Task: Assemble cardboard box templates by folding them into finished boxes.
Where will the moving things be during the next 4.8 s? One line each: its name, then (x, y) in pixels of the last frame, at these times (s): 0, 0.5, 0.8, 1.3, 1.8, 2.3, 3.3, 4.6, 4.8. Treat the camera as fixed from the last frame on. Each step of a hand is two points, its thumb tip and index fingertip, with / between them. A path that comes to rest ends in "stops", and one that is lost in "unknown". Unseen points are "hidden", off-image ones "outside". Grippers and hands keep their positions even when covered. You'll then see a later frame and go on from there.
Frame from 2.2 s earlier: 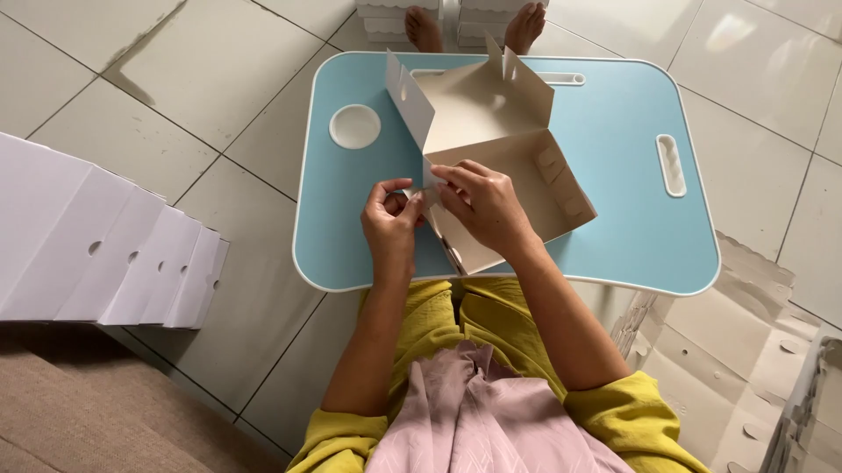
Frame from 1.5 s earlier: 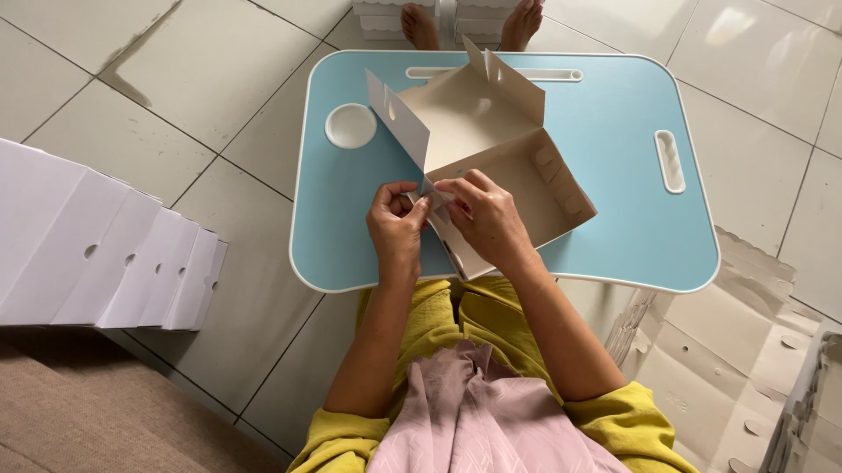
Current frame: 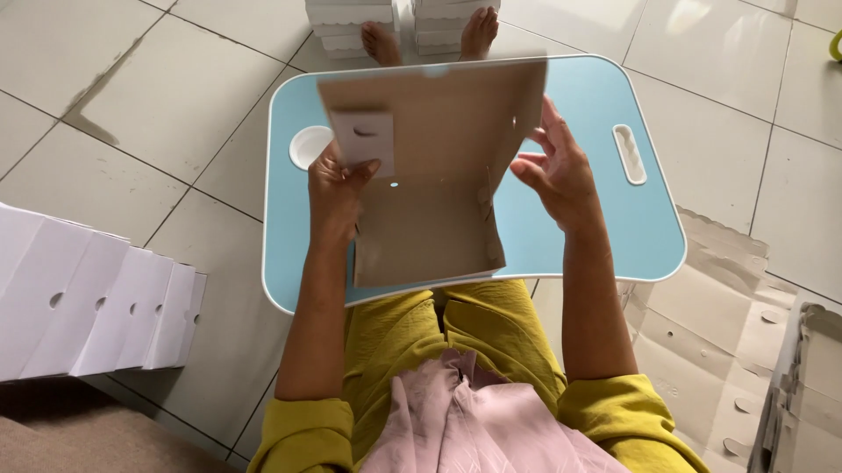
white cardboard box with hinged lid: (429, 177) (425, 193) (416, 200) (401, 194) (391, 187) (390, 187) (392, 192) (458, 204) (493, 227)
left hand: (387, 158)/(374, 137) (292, 192)/(244, 153) (514, 236)/(490, 194) (477, 192)/(473, 179) (465, 191)/(463, 181) (471, 196)/(469, 187) (480, 206)/(478, 198) (421, 214)/(378, 204) (457, 248)/(435, 235)
right hand: (507, 160)/(543, 97) (482, 197)/(520, 118) (479, 211)/(522, 136) (498, 187)/(498, 175) (497, 182)/(488, 180) (491, 186)/(487, 184) (490, 196)/(496, 189) (549, 198)/(560, 178) (474, 291)/(504, 241)

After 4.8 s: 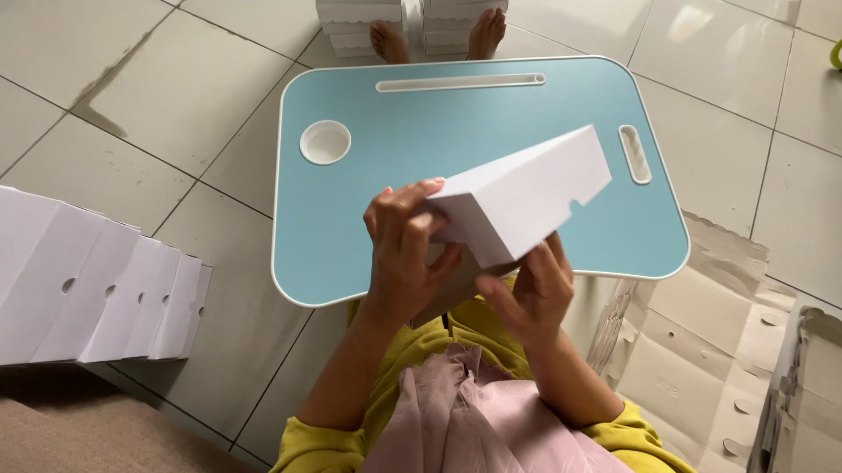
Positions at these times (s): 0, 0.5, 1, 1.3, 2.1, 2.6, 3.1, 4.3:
white cardboard box with hinged lid: (500, 217) (504, 199) (504, 188) (507, 189) (505, 187) (498, 184) (498, 191) (454, 216)
left hand: (464, 238)/(443, 224) (429, 239)/(456, 230) (443, 212)/(448, 210) (449, 209)/(449, 210) (440, 207)/(423, 194) (432, 212)/(392, 165) (429, 210)/(391, 141) (339, 197)/(370, 153)
right hand: (480, 280)/(510, 232) (519, 203)/(527, 213) (469, 212)/(466, 209) (469, 210)/(465, 199) (461, 205)/(455, 199) (445, 203)/(443, 172) (585, 189)/(618, 146) (542, 181)/(509, 147)

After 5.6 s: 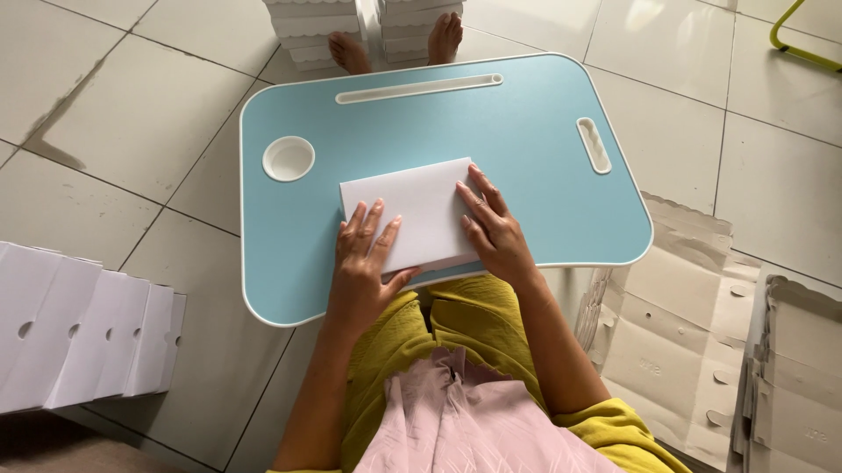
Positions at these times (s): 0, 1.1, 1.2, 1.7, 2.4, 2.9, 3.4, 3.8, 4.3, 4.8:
white cardboard box with hinged lid: (410, 218) (240, 204) (166, 210) outside outside hidden hidden hidden hidden hidden
left hand: (419, 268)/(400, 220) (242, 258)/(180, 246) (179, 269)/(98, 268) outside (173, 231)/(146, 206) (376, 183)/(362, 152) (390, 163)/(377, 129) stops
right hand: (467, 219)/(458, 184) (330, 223)/(327, 184) (281, 218)/(269, 178) (145, 265)/(104, 219) (287, 210)/(275, 182) (392, 168)/(403, 141) (542, 150)/(556, 126) (633, 233)/(637, 223) (576, 300)/(611, 291) (594, 303)/(603, 300)

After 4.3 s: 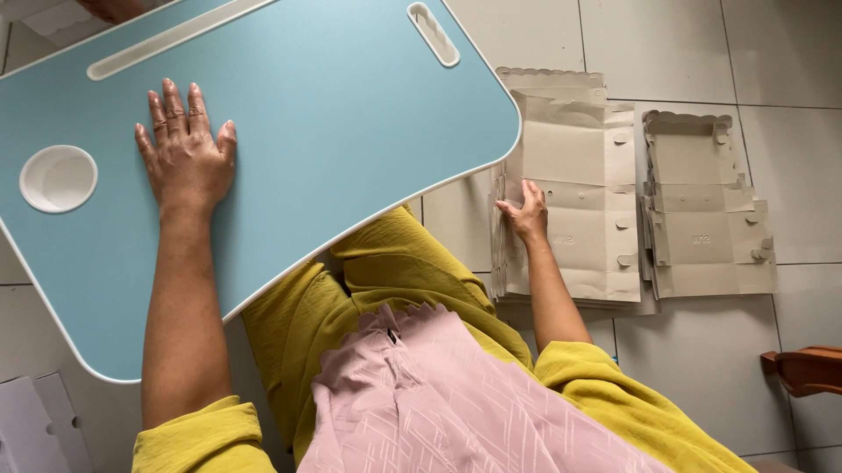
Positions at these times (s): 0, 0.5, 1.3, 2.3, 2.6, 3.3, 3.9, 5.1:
flat die-cut cardboard box template: (574, 201) (566, 203) (587, 188) (39, 197) (134, 169) (149, 182) (152, 175) (166, 163)
left hand: (227, 124)/(190, 86) (224, 125)/(189, 88) (223, 124)/(187, 87) (30, 144)/(7, 102) (295, 318)/(259, 247) (260, 300)/(245, 271) (228, 261)/(175, 230) (347, 258)/(311, 213)
right hand: (496, 200)/(525, 179) (511, 198)/(519, 191) (592, 181)/(583, 190) (310, 180)/(293, 142) (396, 239)/(380, 179) (405, 218)/(392, 196) (395, 162)/(400, 131) (308, 233)/(303, 207)

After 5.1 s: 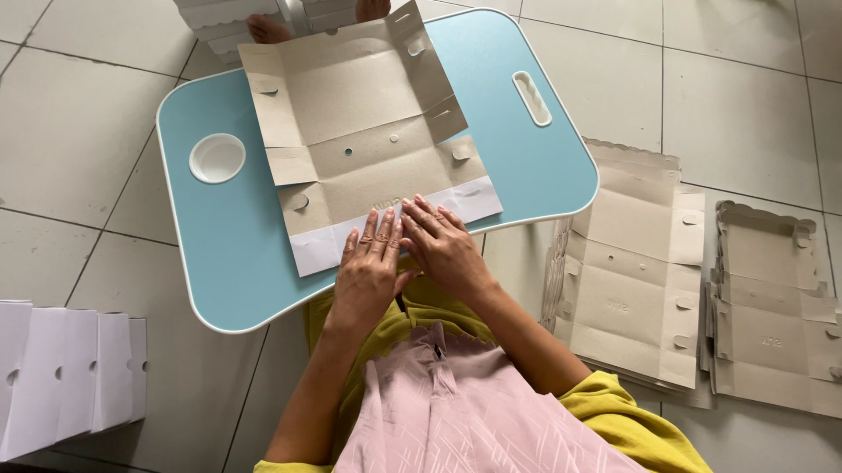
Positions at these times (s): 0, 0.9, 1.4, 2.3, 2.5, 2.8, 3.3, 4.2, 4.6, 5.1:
flat die-cut cardboard box template: (372, 148) (372, 149) (381, 167) (363, 140) (362, 136) (363, 139) (359, 140) (370, 154) stops
left hand: (421, 271)/(401, 225) (369, 276)/(350, 226) (332, 292)/(344, 261) (277, 154)/(278, 161) (295, 175)/(253, 132) (398, 176)/(392, 135) (404, 179)/(402, 142) (390, 170)/(394, 151) (378, 154)/(353, 121) (341, 150)/(313, 117)
right hand: (397, 240)/(398, 218) (436, 250)/(445, 198) (485, 232)/(475, 217) (449, 100)/(460, 87) (443, 105)/(463, 84) (433, 124)/(447, 83) (386, 100)/(374, 82) (359, 109)/(372, 112) (359, 120)/(352, 107) (398, 102)/(413, 72)

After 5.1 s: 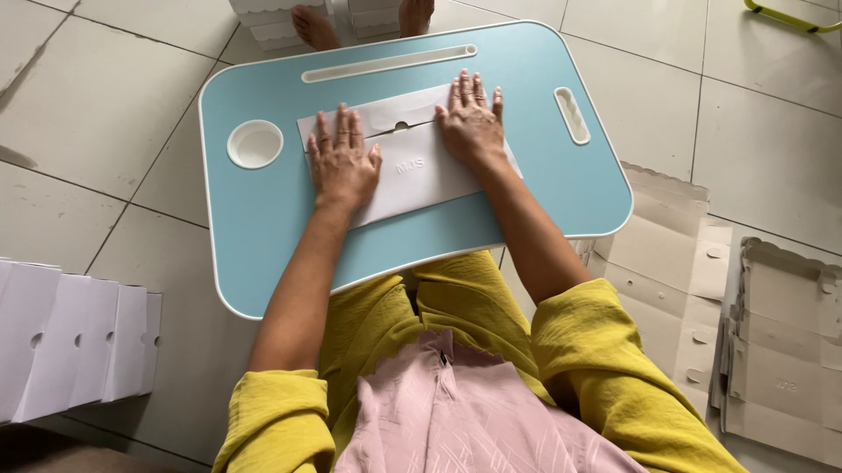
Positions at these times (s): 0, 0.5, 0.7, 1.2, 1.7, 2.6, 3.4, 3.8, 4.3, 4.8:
left hand: (376, 147)/(352, 112) (373, 145)/(355, 109) (388, 142)/(375, 107) (374, 149)/(362, 114) (441, 181)/(435, 141) (372, 196)/(357, 152) (325, 178)/(309, 142) (310, 172)/(306, 161) (327, 265)/(350, 272) (334, 270)/(330, 252)
right hand: (439, 105)/(456, 76) (451, 111)/(465, 82) (423, 124)/(430, 91) (447, 124)/(457, 91) (465, 123)/(478, 92) (493, 135)/(473, 102) (482, 138)/(493, 89) (510, 120)/(510, 107) (536, 230)/(515, 228) (548, 221)/(563, 183)

